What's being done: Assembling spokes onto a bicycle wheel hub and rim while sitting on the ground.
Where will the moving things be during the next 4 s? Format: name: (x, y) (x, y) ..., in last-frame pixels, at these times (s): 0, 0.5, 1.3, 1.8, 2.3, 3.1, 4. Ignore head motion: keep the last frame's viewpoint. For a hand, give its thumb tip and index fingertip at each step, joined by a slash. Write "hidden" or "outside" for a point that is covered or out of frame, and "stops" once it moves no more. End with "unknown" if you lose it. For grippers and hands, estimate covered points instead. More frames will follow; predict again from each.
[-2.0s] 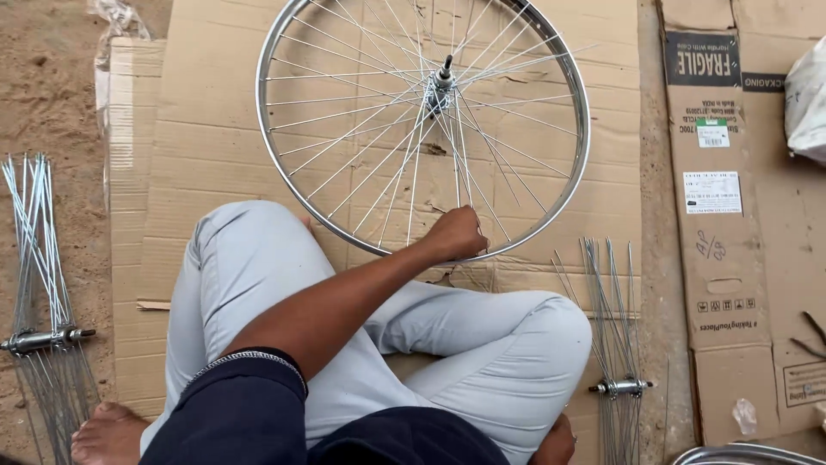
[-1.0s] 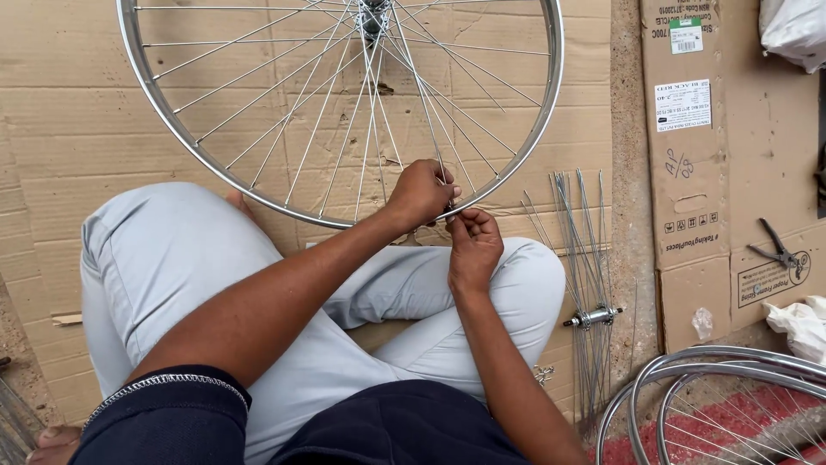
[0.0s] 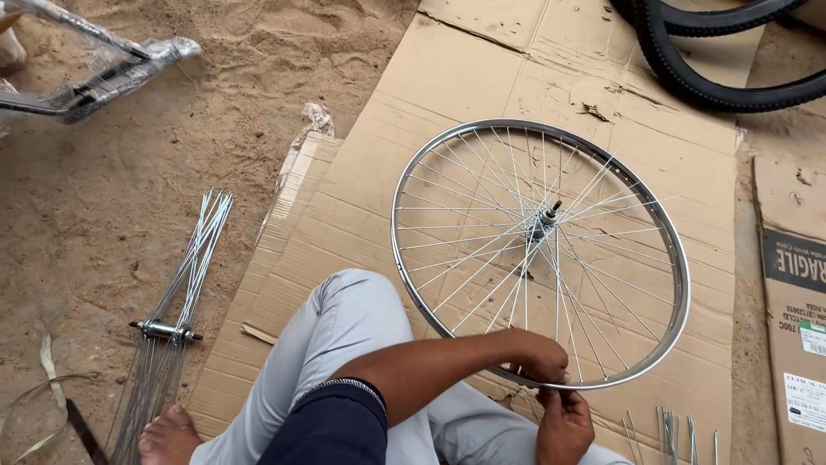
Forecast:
silver spoked bicycle wheel: (541, 243) (534, 243) (522, 227) (540, 246) (542, 248) (542, 245) (519, 247)
left hand: (568, 382)/(545, 388) (556, 379)/(540, 378) (499, 357)/(496, 359) (479, 303)/(479, 304) (532, 291)/(532, 292) (537, 343)/(545, 349) (569, 384)/(561, 388)
right hand: (558, 391)/(561, 385) (552, 384)/(555, 380) (558, 382)/(562, 369) (597, 279)/(616, 261) (554, 274)/(560, 267) outside/(631, 464) outside

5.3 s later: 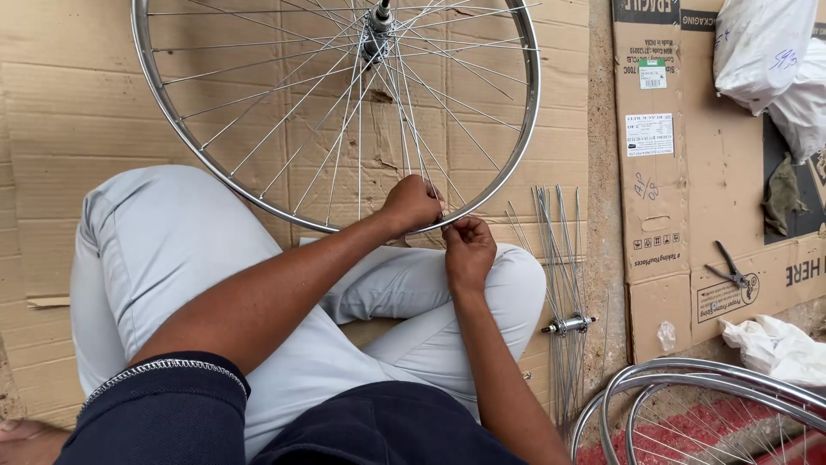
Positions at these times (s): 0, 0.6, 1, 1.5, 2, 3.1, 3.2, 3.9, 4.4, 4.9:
silver spoked bicycle wheel: (355, 52) (355, 42) (352, 46) (356, 47) (359, 43) (384, 46) (384, 45) (390, 45) (419, 87) (395, 60)
left hand: (440, 207)/(439, 207) (441, 213)/(434, 194) (446, 216)/(436, 189) (447, 220)/(434, 194) (442, 218)/(433, 196) (442, 212)/(437, 195) (438, 214)/(436, 197) (446, 212)/(436, 194) (450, 228)/(438, 208) (454, 220)/(441, 199)
right hand: (448, 225)/(456, 225) (454, 224)/(465, 219) (476, 212)/(469, 208) (495, 183)/(505, 174) (500, 181)/(498, 174) (537, 120)/(551, 96) (536, 120)/(545, 98) (585, 145)/(580, 142) (551, 353)/(551, 344) (546, 322)/(546, 313)

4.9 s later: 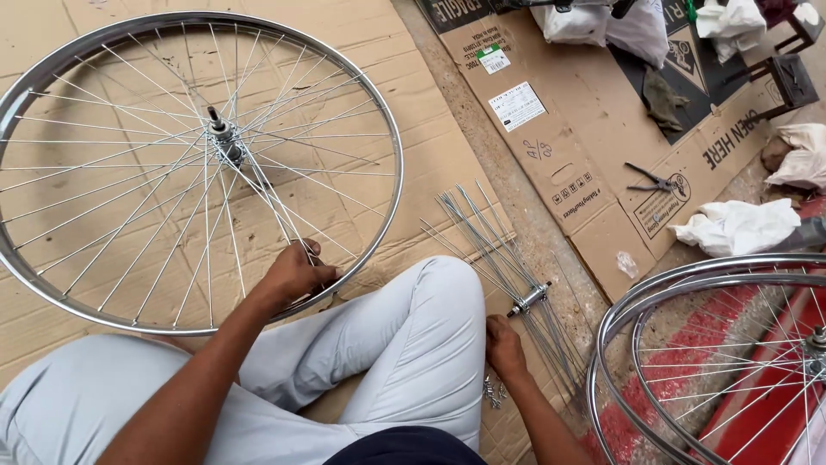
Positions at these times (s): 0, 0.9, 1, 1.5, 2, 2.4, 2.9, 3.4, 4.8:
silver spoked bicycle wheel: (213, 158) (220, 182) (225, 185) (205, 190) (197, 181) (189, 162) (202, 161) (216, 153) (244, 151)
left hand: (337, 272)/(322, 256) (307, 299)/(304, 303) (305, 301)/(302, 307) (332, 259)/(326, 260) (334, 259)/(324, 259) (338, 267)/(322, 252) (342, 269)/(318, 259) (339, 274)/(320, 250) (201, 285)/(214, 274)
right hand: (485, 326)/(482, 317) (341, 352)/(335, 348) (342, 345)/(337, 340) (346, 287)/(354, 284) (342, 287)/(348, 285) (342, 280)/(341, 279) (342, 286)/(344, 289) (343, 287)/(345, 285) (299, 179)/(306, 159)

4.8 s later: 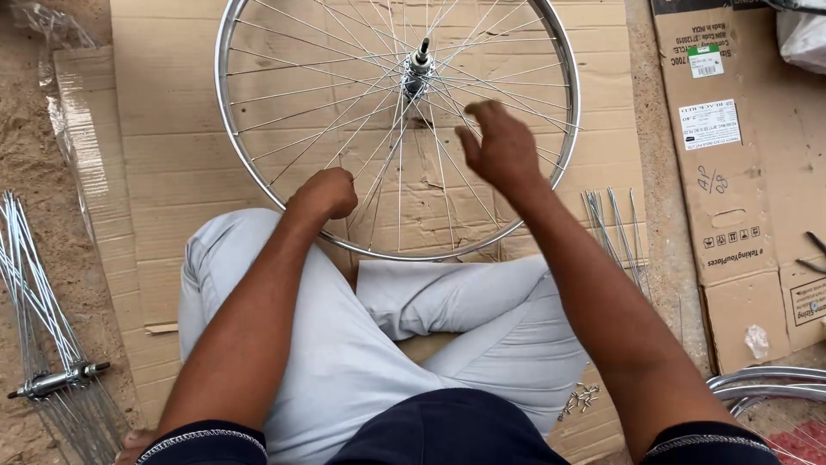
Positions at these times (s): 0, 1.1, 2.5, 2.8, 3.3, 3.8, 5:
silver spoked bicycle wheel: (407, 85) (381, 130) (358, 158) (361, 145) (357, 125) (358, 91) (356, 88)
left hand: (337, 203)/(346, 195) (449, 213)/(451, 212) (460, 224)/(460, 230) (455, 225)/(454, 234) (460, 195)/(459, 201) (451, 198)/(450, 192) (458, 205)/(446, 187)
right hand: (458, 129)/(469, 111) (592, 338)/(590, 340) (560, 390)/(566, 385) (552, 391)/(553, 395) (562, 391)/(564, 393) (471, 224)/(476, 218) (488, 198)/(479, 198)

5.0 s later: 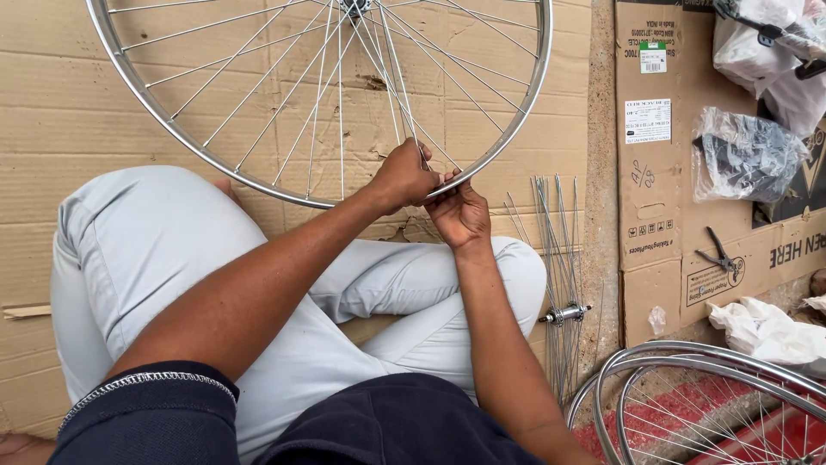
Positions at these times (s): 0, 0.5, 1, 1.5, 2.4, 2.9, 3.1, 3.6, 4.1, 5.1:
silver spoked bicycle wheel: (336, 28) (341, 27) (360, 30) (351, 69) (364, 87) (359, 78) (338, 76) (346, 77) (350, 50) (348, 28)
left hand: (437, 180)/(425, 158) (438, 183)/(425, 162) (438, 190)/(422, 171) (442, 181)/(427, 164) (432, 173)/(414, 156) (425, 188)/(409, 198) (437, 173)/(426, 176) (443, 169)/(431, 173) (443, 170)/(432, 174) (440, 190)/(426, 191)
right hand: (467, 176)/(458, 174) (512, 136)/(502, 133) (543, 110)/(538, 100) (581, 206)/(577, 202) (531, 339)/(531, 330) (564, 266)/(568, 253) (456, 221)/(457, 211) (439, 199)/(448, 200) (437, 200)/(444, 201) (434, 199)/(435, 196)

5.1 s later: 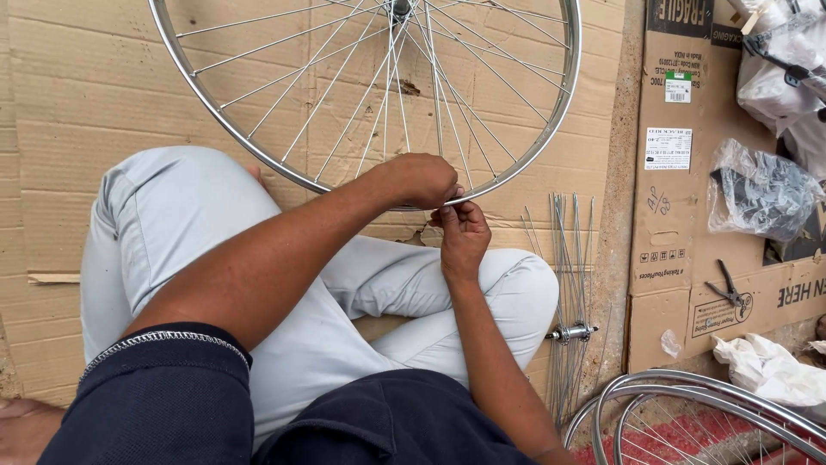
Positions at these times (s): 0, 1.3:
left hand: (455, 196)/(440, 196) (429, 113)/(414, 109)
right hand: (448, 204)/(449, 202) (491, 109)/(518, 86)

